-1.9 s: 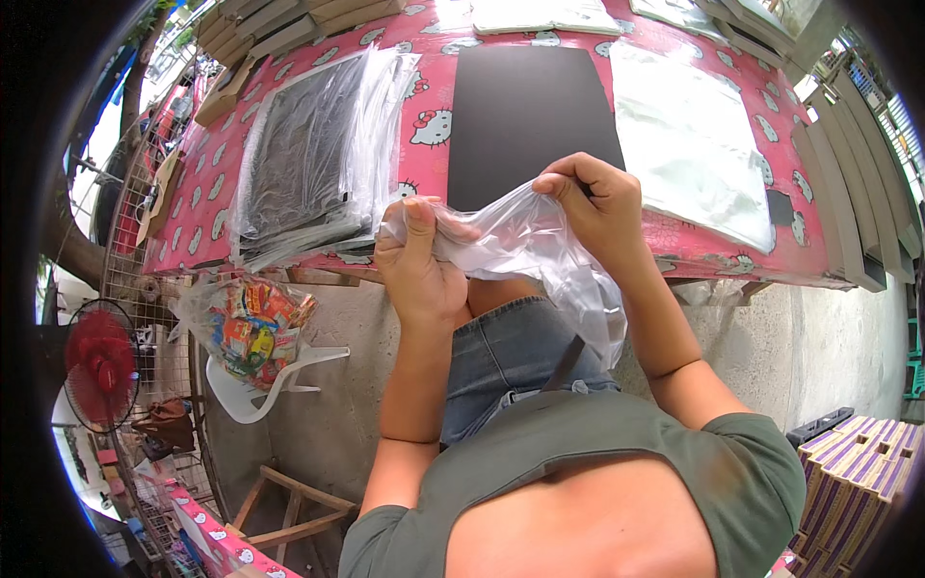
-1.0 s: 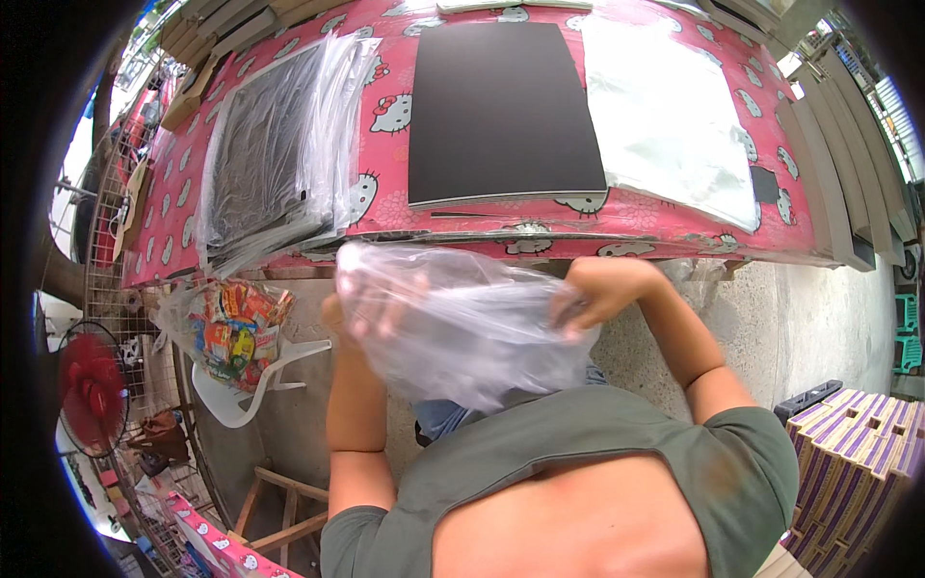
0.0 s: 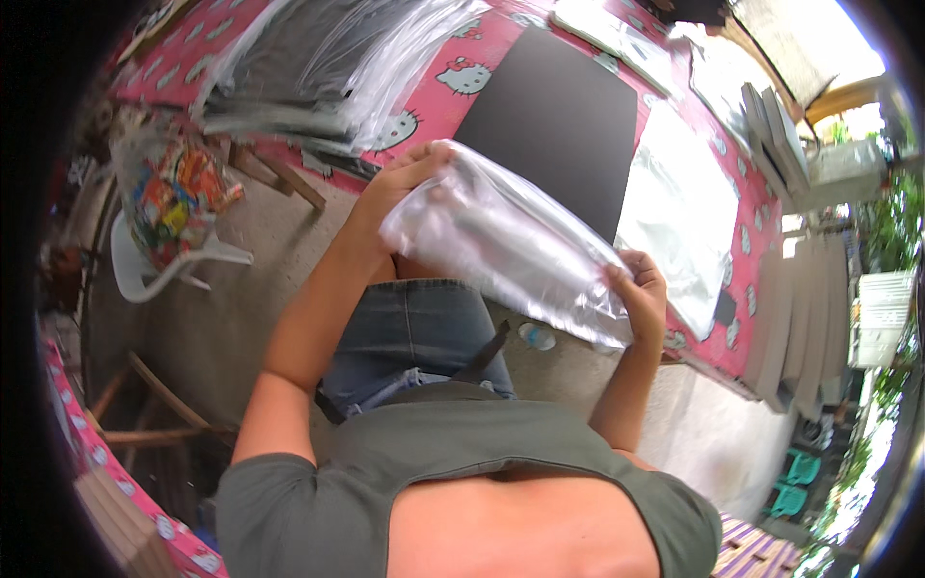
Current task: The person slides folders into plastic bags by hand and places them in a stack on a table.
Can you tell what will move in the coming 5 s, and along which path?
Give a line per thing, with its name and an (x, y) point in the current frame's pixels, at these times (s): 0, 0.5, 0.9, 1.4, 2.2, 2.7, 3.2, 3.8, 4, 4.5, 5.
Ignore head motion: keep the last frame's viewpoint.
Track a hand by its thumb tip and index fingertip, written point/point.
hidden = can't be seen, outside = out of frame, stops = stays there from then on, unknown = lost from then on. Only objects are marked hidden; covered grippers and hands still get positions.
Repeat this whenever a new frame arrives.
clear plastic bag: (506, 246) (515, 312) (721, 75) (661, 5) (501, 230) (497, 177) (500, 207) (514, 234) (518, 201) (320, 31) (343, 27)
black and white folder: (556, 127) (531, 207) (696, 67) (645, 23) (500, 246) (500, 196) (505, 207) (516, 233) (520, 200) (320, 31) (343, 27)
clear plastic bag: hidden (643, 309) (643, 309) (643, 309) (679, 305) (683, 229) (692, 251) (692, 251) (692, 251) (692, 251) (691, 265)
left hand: (441, 143)/(459, 154) (420, 263)/(419, 260) outside (531, 15)/(519, 8) (391, 315)/(394, 286) (378, 219)/(382, 206) (375, 236)/(358, 222) (401, 227)/(409, 221) (398, 206)/(364, 182) (220, 84)/(193, 96) (481, 153)/(479, 99)
right hand: (612, 266)/(615, 254) (614, 329)/(613, 325) (779, 184)/(791, 168) (694, 96)/(703, 88) (663, 272)/(676, 262) (674, 173)/(708, 153) (561, 352)/(573, 318) (511, 373)/(511, 349) (497, 355)/(498, 329) (647, 272)/(654, 265) (640, 281)/(650, 267)

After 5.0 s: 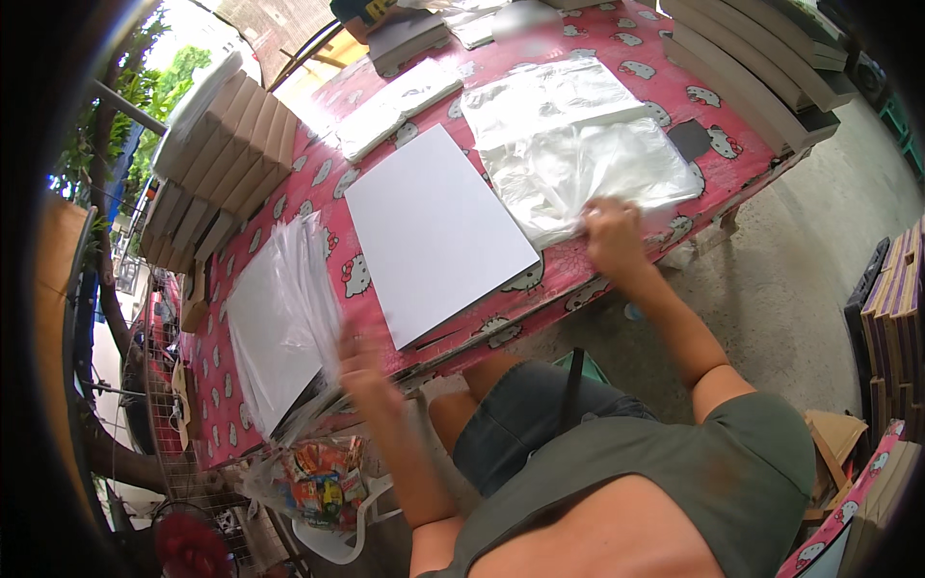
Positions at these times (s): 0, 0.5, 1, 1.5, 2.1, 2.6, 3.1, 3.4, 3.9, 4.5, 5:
clear plastic bag: (593, 181) (591, 271) (553, 288) (515, 306) (512, 313) (471, 348) (464, 433) (465, 436) (472, 345) (514, 393) (288, 194)
black and white folder: (437, 231) (437, 231) (437, 231) (437, 231) (437, 231) (437, 231) (437, 231) (437, 231) (437, 231) (463, 298) (315, 190)
left hand: (385, 337)/(351, 313) (523, 339)/(494, 292) (489, 336)/(487, 347) (507, 339)/(427, 298) (475, 375)/(473, 371) (372, 403)/(392, 411) (430, 461)/(442, 432) (379, 459)/(397, 436) (379, 369)/(391, 361) (431, 421)/(426, 417) (232, 291)/(229, 277)
right hand: (589, 235)/(582, 217) (538, 339)/(546, 329) (550, 292)/(554, 285) (534, 274)/(530, 270) (540, 263)/(532, 258) (537, 387)/(528, 384) (560, 359)/(531, 354) (562, 365)/(543, 356) (548, 285)/(540, 274) (592, 311)/(588, 311) (403, 101)/(404, 103)

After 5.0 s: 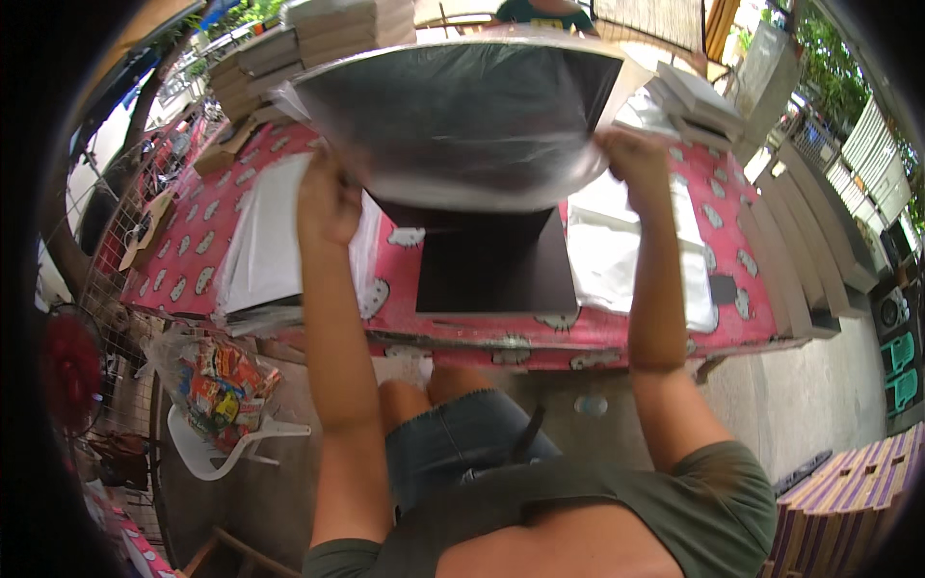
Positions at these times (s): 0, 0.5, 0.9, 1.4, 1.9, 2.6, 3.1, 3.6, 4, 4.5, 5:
clear plastic bag: (455, 123) (465, 132) (491, 239) (493, 352) (312, 190) (307, 220) stops
black and white folder: (460, 137) (465, 146) (495, 272) (493, 352) (312, 198) (306, 227) stops
clear plastic bag: hidden hidden hidden hidden hidden (580, 267) (634, 278) (681, 251) (629, 295) (584, 308) (534, 300)
left hand: (338, 152)/(341, 140) (394, 173)/(392, 167) (406, 271)/(380, 247) (408, 452)/(402, 435) (228, 270)/(232, 263) (534, 482)/(564, 446) (584, 517)/(663, 436) (567, 331)/(564, 315) (465, 272)/(471, 258) (474, 256)/(473, 245) (429, 264)/(437, 257)
right hand: (598, 137)/(592, 137) (556, 166)/(559, 156) (570, 248)/(579, 229) (597, 446)/(581, 422) (376, 270)/(369, 250) (479, 329)/(477, 296) (616, 272)/(632, 265) (588, 304)/(593, 293) (581, 269)/(583, 269) (512, 291)/(502, 264) (520, 267)/(521, 267)

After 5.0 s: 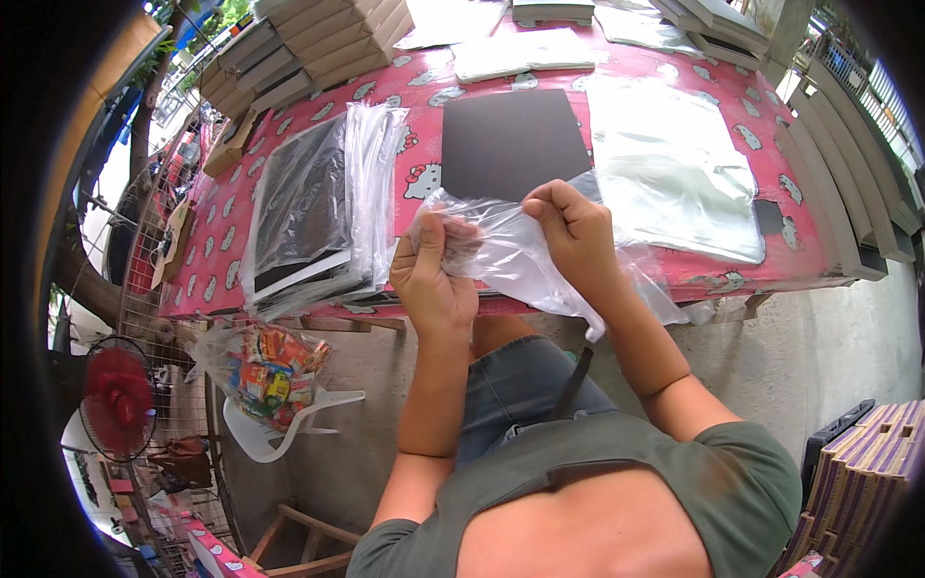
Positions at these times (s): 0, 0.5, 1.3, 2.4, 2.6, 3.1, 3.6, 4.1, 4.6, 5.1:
clear plastic bag: (517, 253) (549, 331) (533, 350) (520, 345) (524, 329) (517, 278) (544, 338) (473, 137) (455, 73) (523, 231)
black and white folder: (512, 147) (512, 147) (512, 147) (512, 147) (512, 147) (512, 147) (533, 233) (492, 131) (462, 88) (536, 284)
left hand: (428, 217)/(437, 207) (460, 293)/(469, 298) (389, 349)/(414, 359) (384, 375)/(421, 357) (341, 355)/(385, 334) (403, 268)/(418, 265) (445, 338)/(442, 339) (254, 220)/(271, 143) (393, 148)/(388, 143) (448, 325)/(412, 285)
right hand: (535, 203)/(536, 204) (603, 316)/(599, 312) (609, 346)/(585, 339) (605, 297)/(585, 305) (613, 319)/(600, 312) (603, 271)/(610, 256) (629, 318)/(630, 310) (663, 96)/(638, 79) (565, 90)/(572, 72) (606, 282)/(610, 237)

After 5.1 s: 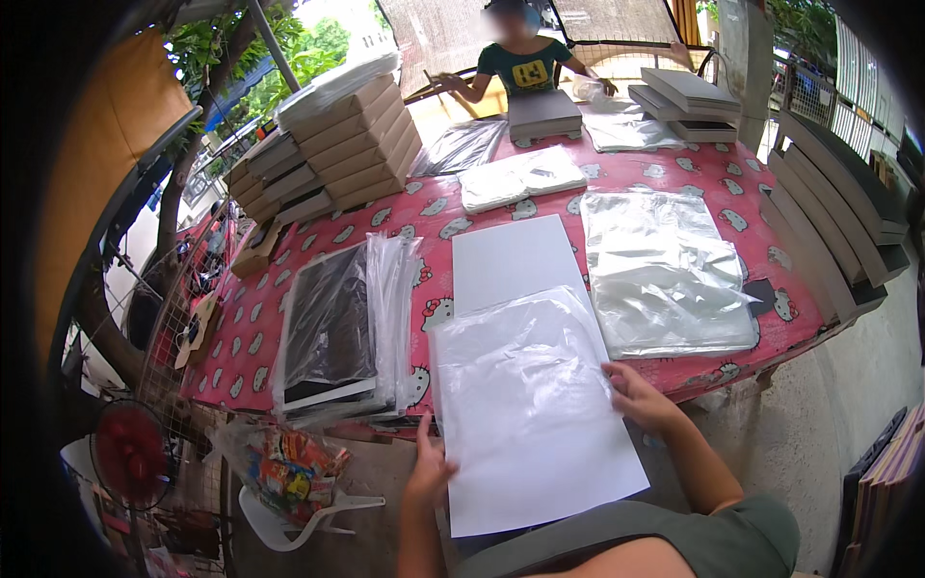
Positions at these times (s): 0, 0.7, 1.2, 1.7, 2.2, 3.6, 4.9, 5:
clear plastic bag: (520, 368) (509, 422) (322, 318) (327, 340) stops
black and white folder: (535, 412) (499, 436) (314, 325) (323, 343) (330, 335) stops
clear plastic bag: hidden hidden hidden (574, 327) (629, 307) (440, 571) (466, 565) (467, 569)
left hand: (462, 448)/(428, 412) (437, 508)/(418, 491) (251, 390)/(242, 381) (299, 397)/(296, 399) (355, 469)/(345, 477) (421, 522)/(424, 521) (422, 518)/(416, 512) (421, 519)/(416, 513)
right hand: (601, 399)/(604, 357) (631, 498)/(615, 473) (415, 379)/(404, 358) (374, 384)/(373, 365) (598, 303)/(605, 275) (444, 441)/(467, 445) (464, 461)/(465, 459) (466, 463)/(459, 462)

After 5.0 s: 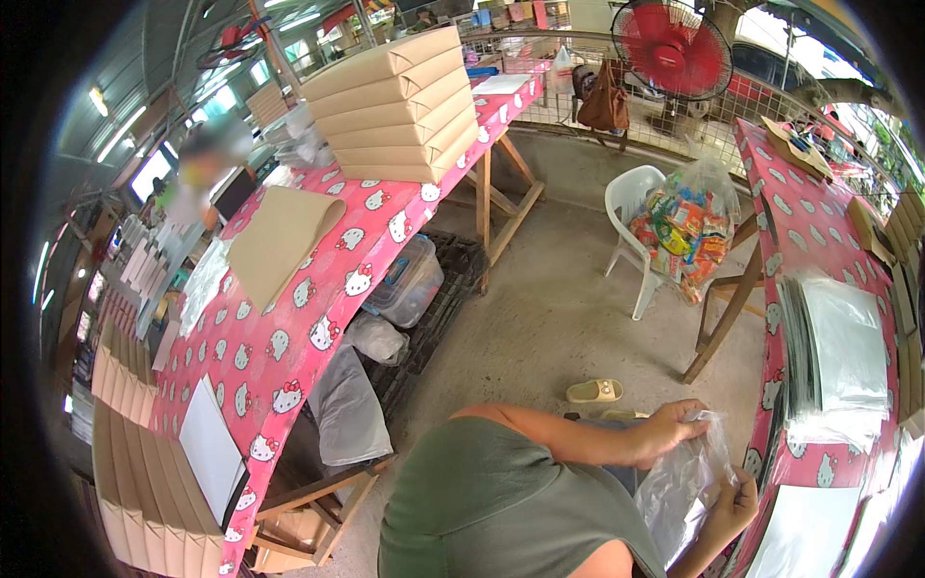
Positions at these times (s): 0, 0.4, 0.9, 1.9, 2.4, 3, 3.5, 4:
clear plastic bag: (685, 491) (693, 510) (677, 443) (723, 457) (734, 547) (703, 546) (768, 572) (767, 544)
left hand: (708, 428)/(713, 423) (704, 462)/(703, 465) (700, 360)/(713, 375) (689, 389)/(699, 417) (711, 476)/(701, 482) (717, 464)/(707, 478) (812, 419)/(807, 430) (798, 422)/(791, 434)
right hand: (730, 481)/(731, 473) (749, 488)/(749, 480) (680, 515)/(694, 488) (674, 540)/(682, 530) outside unknown

